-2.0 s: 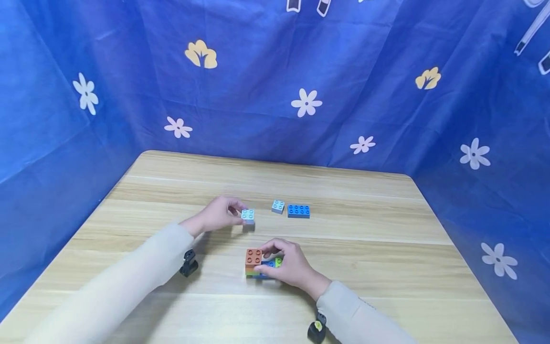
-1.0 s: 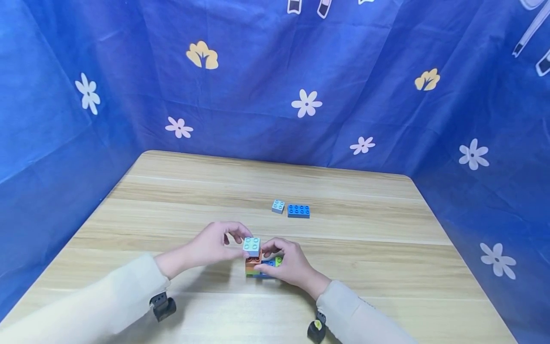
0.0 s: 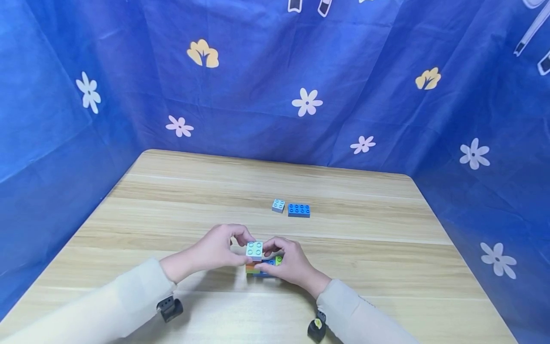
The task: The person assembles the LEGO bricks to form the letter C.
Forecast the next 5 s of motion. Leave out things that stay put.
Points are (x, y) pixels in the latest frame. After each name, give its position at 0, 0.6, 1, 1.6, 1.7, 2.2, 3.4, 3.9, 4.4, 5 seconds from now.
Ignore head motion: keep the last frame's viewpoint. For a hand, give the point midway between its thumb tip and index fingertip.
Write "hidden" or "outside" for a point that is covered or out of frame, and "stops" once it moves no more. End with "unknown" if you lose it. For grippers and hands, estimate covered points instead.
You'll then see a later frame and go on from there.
long blue eight-stud brick: (299, 210) (299, 210) (299, 210) (299, 210) (299, 210) (299, 210) (302, 211) (289, 221) (278, 236) (271, 248)
right hand: (244, 261) (244, 261) (243, 261) (265, 236) (269, 232) (281, 211) (284, 211) (272, 222) (260, 238) (252, 250)

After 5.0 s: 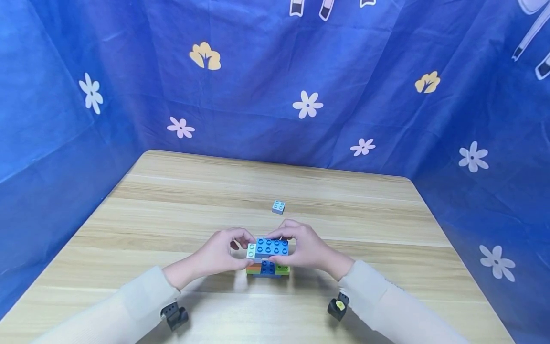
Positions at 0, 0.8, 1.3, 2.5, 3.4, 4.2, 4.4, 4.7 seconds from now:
small pale blue square brick: (278, 206) (278, 206) (278, 206) (278, 206) (278, 206) (283, 212) (285, 218) (286, 227)
right hand: (252, 250) (253, 251) (252, 252) (276, 220) (267, 206) (268, 212) (270, 218) (272, 227)

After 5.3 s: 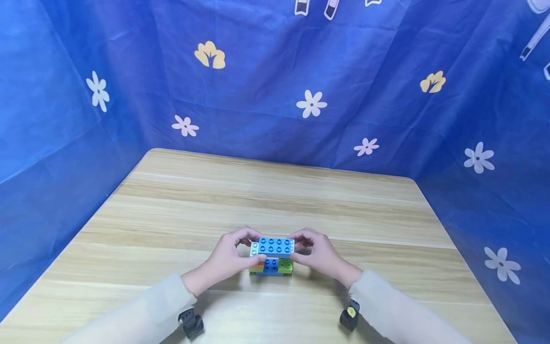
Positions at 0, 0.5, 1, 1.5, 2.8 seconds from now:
left hand: (249, 250) (250, 250) (250, 250) (250, 250) (237, 262)

